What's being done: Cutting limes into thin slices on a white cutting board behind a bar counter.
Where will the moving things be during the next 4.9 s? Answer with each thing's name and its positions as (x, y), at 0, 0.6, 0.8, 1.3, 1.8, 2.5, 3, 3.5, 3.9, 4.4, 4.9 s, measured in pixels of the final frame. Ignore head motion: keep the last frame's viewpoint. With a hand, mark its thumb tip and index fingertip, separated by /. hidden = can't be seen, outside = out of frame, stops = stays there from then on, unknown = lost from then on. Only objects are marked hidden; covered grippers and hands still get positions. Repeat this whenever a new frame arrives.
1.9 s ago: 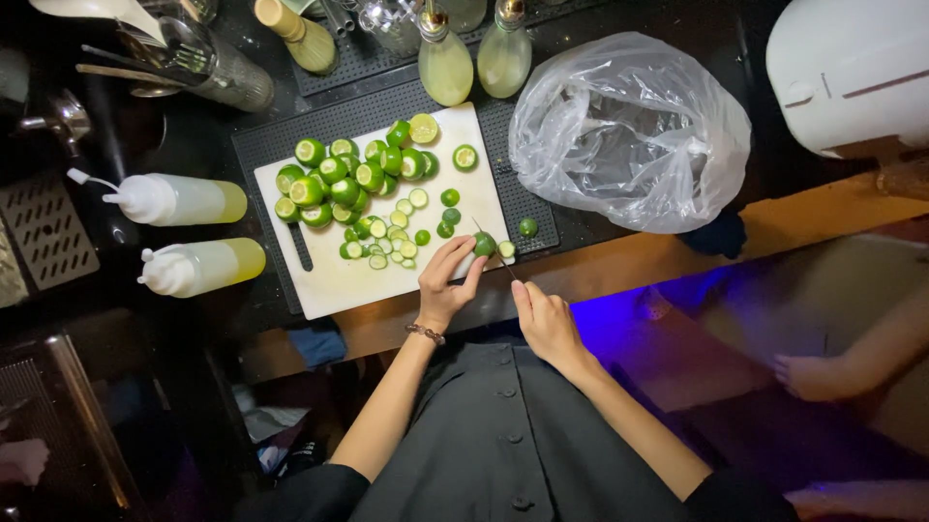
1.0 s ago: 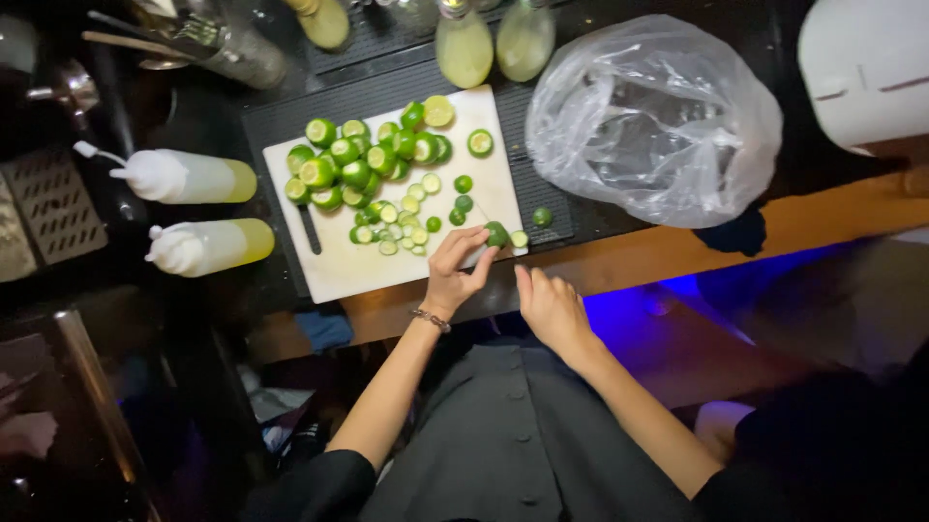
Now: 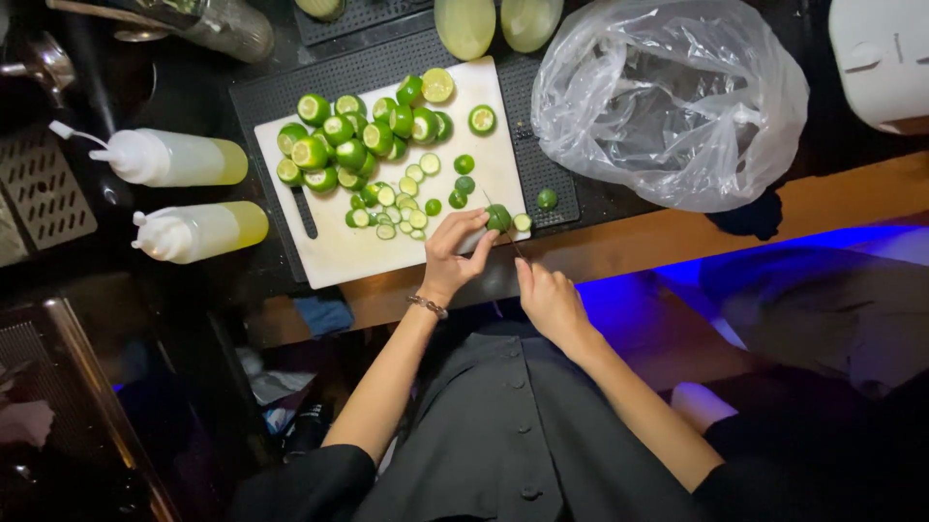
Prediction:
small kitchen knife: (514, 248) (516, 263) (510, 242) (519, 271) (522, 270) (572, 287) (550, 269) (530, 262) (531, 261) (544, 273) (579, 279)
lime half with trimmed end: (493, 219) (492, 219) (498, 223) (477, 231) (476, 230) (482, 223) (485, 219) (489, 215) (489, 214) (490, 215) (465, 120)
lime half with trimmed end: (502, 216) (467, 82) stops
left hand: (491, 233)/(482, 218) (493, 230)/(483, 216) (503, 240)/(491, 213) (479, 250)/(471, 217) (478, 249)/(472, 221) (528, 178)/(493, 158) (494, 235)/(482, 207) (487, 237)/(481, 211) (486, 236)/(479, 211) (491, 236)/(485, 206) (509, 166)/(498, 131)
right hand: (520, 264)/(531, 284) (528, 280)/(538, 298) (520, 264)/(521, 277) (531, 288)/(543, 303) (541, 291)/(556, 304) (584, 306)/(587, 319) (560, 288)/(569, 303) (544, 283)/(552, 297) (539, 279)/(552, 293) (561, 298)/(570, 312) (588, 297)/(586, 309)

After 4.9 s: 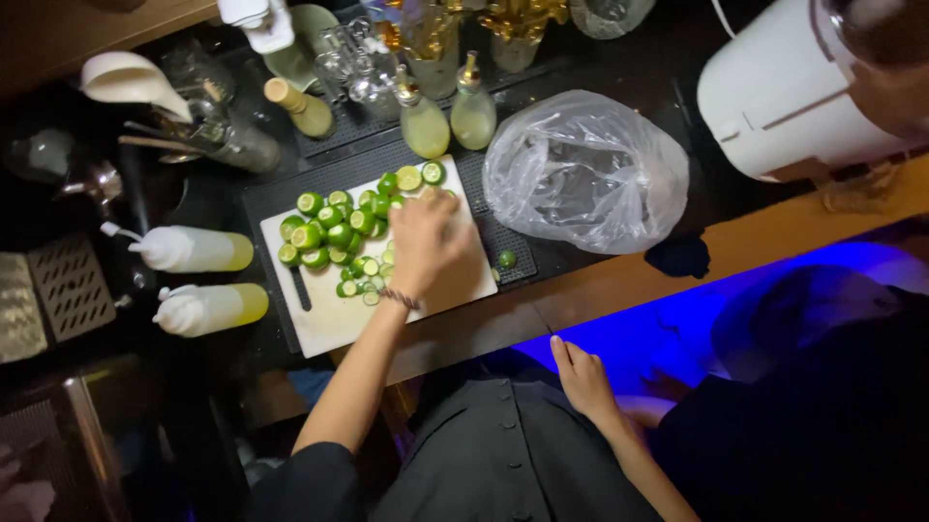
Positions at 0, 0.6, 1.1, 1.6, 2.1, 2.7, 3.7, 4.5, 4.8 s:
small kitchen knife: (547, 326) (557, 324) (556, 326) (550, 318) (545, 213) (490, 297) (444, 285) (480, 312) (475, 296)
bunch of thin lime trimmings: (369, 277) (369, 277) (369, 277) (369, 277) (393, 265) (368, 275) (378, 259) (408, 251) (407, 252)
left hand: (470, 232)/(458, 205) (499, 278)/(495, 277) (507, 267)/(505, 265) (471, 279)/(466, 264) (416, 305)/(382, 270) (399, 307)/(362, 271) (422, 281)/(396, 243) (440, 260)/(432, 238) (441, 252)/(432, 247)
right hand: (557, 341)/(559, 354) (566, 342)/(566, 359) (565, 343)/(567, 363) (559, 331)/(558, 357) (564, 233)/(566, 218) (490, 314)/(487, 318) (455, 303)/(461, 323) (488, 339)/(482, 363) (483, 324)/(478, 345)

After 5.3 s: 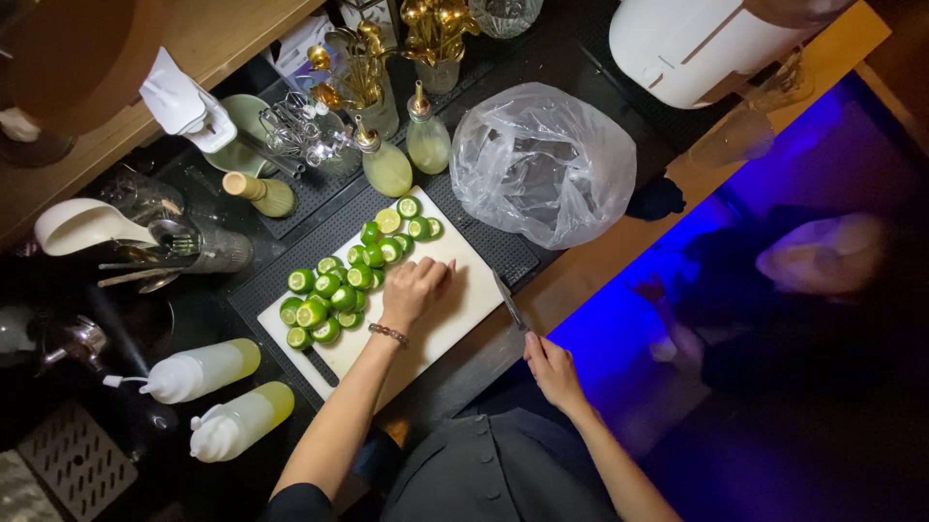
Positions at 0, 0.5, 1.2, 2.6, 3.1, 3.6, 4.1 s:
small kitchen knife: (514, 309) (515, 323) (516, 291) (479, 258) (482, 310) (470, 348) (508, 331)
bunch of thin lime trimmings: (428, 277) (550, 170) stops
left hand: (452, 265)/(434, 279) (529, 134)/(528, 142) (416, 275)/(415, 270) (435, 294)/(429, 286) (452, 310)/(416, 284) (441, 303)/(436, 289) (452, 324)/(429, 295)
right hand: (531, 335)/(530, 360) (533, 350)/(530, 364) (519, 319)/(525, 324) (470, 275)/(471, 266) (499, 332)/(503, 360) (480, 362)/(490, 388) (528, 358)/(530, 384)

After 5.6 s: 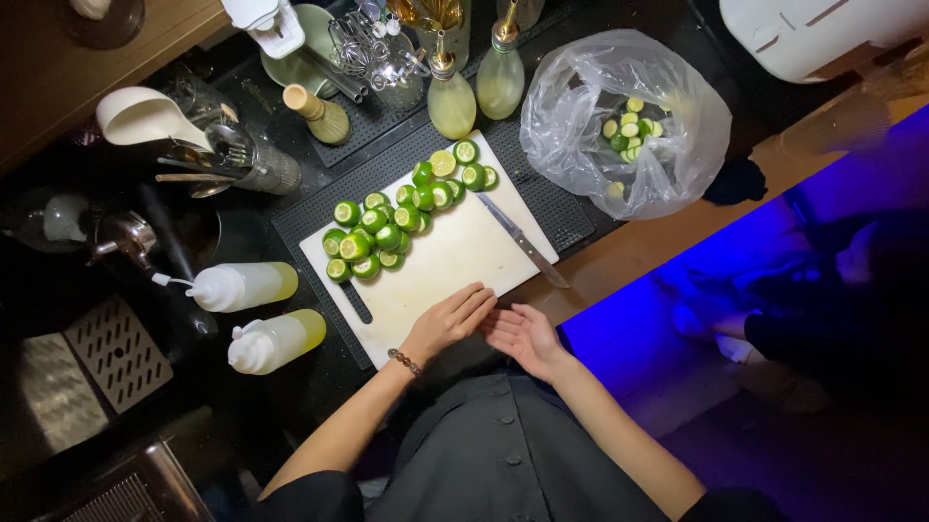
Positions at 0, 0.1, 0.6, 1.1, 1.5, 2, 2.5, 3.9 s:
left hand: (472, 316)/(491, 294) (471, 315)/(488, 292) (482, 287)/(487, 271) (621, 98)/(621, 93) (624, 159)/(619, 147) (451, 371)/(434, 360) outside outside
right hand: (513, 306)/(487, 315) (529, 305)/(502, 312) (576, 316)/(548, 319) (620, 342)/(591, 337) (690, 261)/(679, 256) (710, 200)/(723, 182) (559, 328)/(545, 324) outside

